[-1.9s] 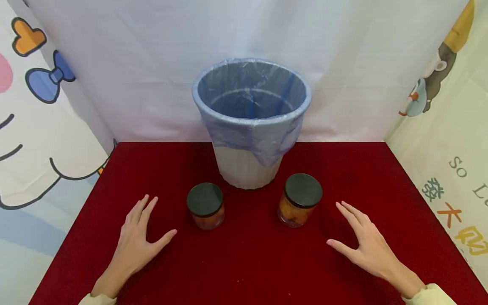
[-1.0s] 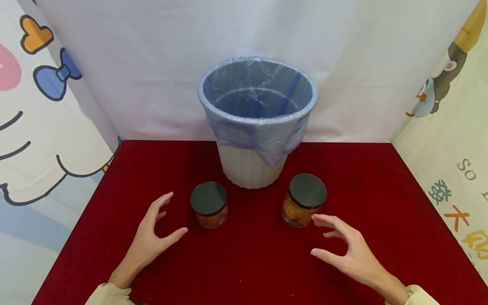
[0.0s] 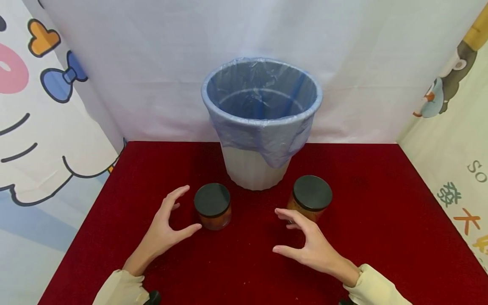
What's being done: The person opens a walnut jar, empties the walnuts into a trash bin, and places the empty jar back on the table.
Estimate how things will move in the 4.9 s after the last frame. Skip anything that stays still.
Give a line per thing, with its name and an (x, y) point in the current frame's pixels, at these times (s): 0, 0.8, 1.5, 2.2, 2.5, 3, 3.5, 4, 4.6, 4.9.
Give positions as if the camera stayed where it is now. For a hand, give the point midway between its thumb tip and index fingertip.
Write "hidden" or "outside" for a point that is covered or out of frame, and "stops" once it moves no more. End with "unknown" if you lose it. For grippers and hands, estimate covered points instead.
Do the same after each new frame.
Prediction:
clear plastic jar of walnuts: (215, 217) (215, 217) (215, 217) (217, 216) (218, 215) (220, 210) (223, 205) (221, 205) (221, 208) (224, 210)
round black jar lid: (212, 199) (212, 199) (212, 199) (212, 201) (210, 201) (206, 199) (204, 198) (200, 203) (199, 207) (201, 210)
left hand: (194, 203) (203, 199) (210, 194) (216, 189) (217, 186) (215, 189) (213, 193) (210, 199) (206, 203) (206, 207)
right hand: (271, 223) (246, 214) (230, 208) (215, 207) (213, 206) (214, 205) (215, 201) (214, 202) (216, 204) (218, 209)

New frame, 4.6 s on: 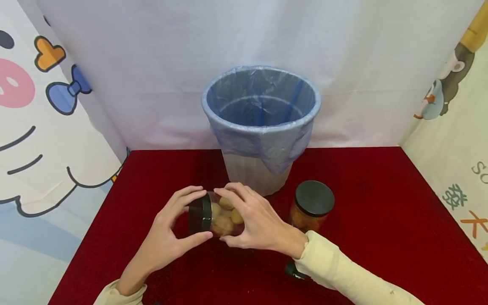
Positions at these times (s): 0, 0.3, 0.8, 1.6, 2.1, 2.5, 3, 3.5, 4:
clear plastic jar of walnuts: (223, 214) (226, 217) (231, 219) (229, 218) (231, 218) (231, 221) (232, 225) (232, 228) (235, 229)
round black jar lid: (201, 214) (203, 217) (208, 218) (206, 217) (209, 218) (209, 221) (209, 225) stops
left hand: (207, 210) (208, 213) (212, 215) (209, 207) (208, 217) (209, 223) (210, 227) (208, 222) (206, 219)
right hand: (217, 211) (219, 215) (224, 217) (223, 215) (226, 216) (226, 218) (225, 222) stops

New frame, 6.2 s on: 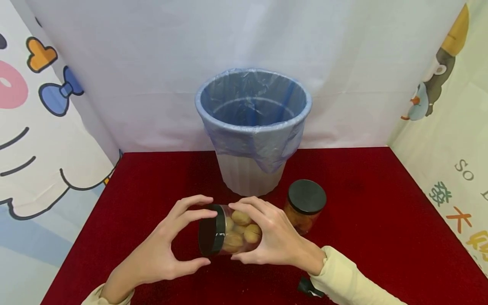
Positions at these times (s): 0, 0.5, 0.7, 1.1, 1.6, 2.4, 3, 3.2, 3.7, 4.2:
left hand: (209, 233) (211, 235) (212, 232) (213, 224) (213, 221) (213, 240) (216, 226) (215, 224) (213, 237) (217, 231)

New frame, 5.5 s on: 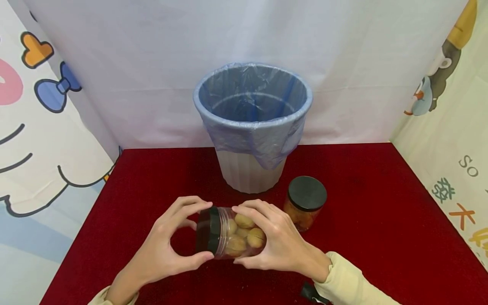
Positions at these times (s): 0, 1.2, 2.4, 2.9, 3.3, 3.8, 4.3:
clear plastic jar of walnuts: (239, 233) (239, 235) (241, 241) (240, 244) stops
round black jar lid: (208, 232) (193, 235) (180, 239) (176, 242) (175, 243) (175, 246) (170, 246)
left hand: (212, 224) (203, 226) (193, 230) (188, 232) (188, 234) (188, 237) (183, 237)
right hand: (232, 230) (235, 232) (238, 237) (239, 239) (238, 241) stops

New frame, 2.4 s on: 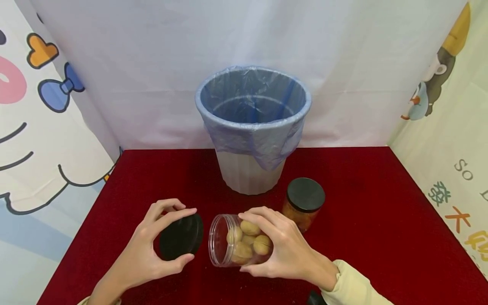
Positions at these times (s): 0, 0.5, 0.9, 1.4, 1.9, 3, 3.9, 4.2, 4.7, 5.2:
clear plastic jar of walnuts: (240, 241) (240, 243) (240, 244) (242, 245) (243, 244) (246, 245) (248, 245) (249, 245) (250, 244) (253, 241)
round black jar lid: (181, 237) (176, 241) (174, 242) (175, 245) (171, 246) (171, 249) (170, 249) (172, 250) (172, 251) (168, 253)
left hand: (194, 229) (189, 231) (188, 233) (188, 236) (183, 236) (185, 240) (182, 242) (183, 242) (185, 244) (182, 232)
right hand: (237, 236) (238, 238) (237, 240) (240, 241) (241, 240) (243, 240) (246, 241) (246, 241) (248, 239) (249, 237)

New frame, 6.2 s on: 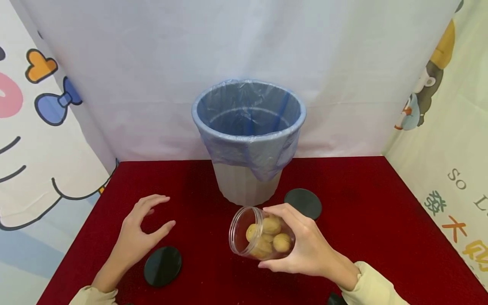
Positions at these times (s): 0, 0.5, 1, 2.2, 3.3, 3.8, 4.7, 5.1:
clear plastic jar of walnuts: (262, 234) (270, 224) (278, 217) (299, 189) (324, 150) (330, 134) (329, 109) (324, 98)
left hand: (174, 208) (175, 196) (179, 183) (190, 151) (214, 136) stops
right hand: (258, 233) (266, 224) (274, 217) (293, 191) (316, 153) (323, 140) (323, 117) (315, 106)

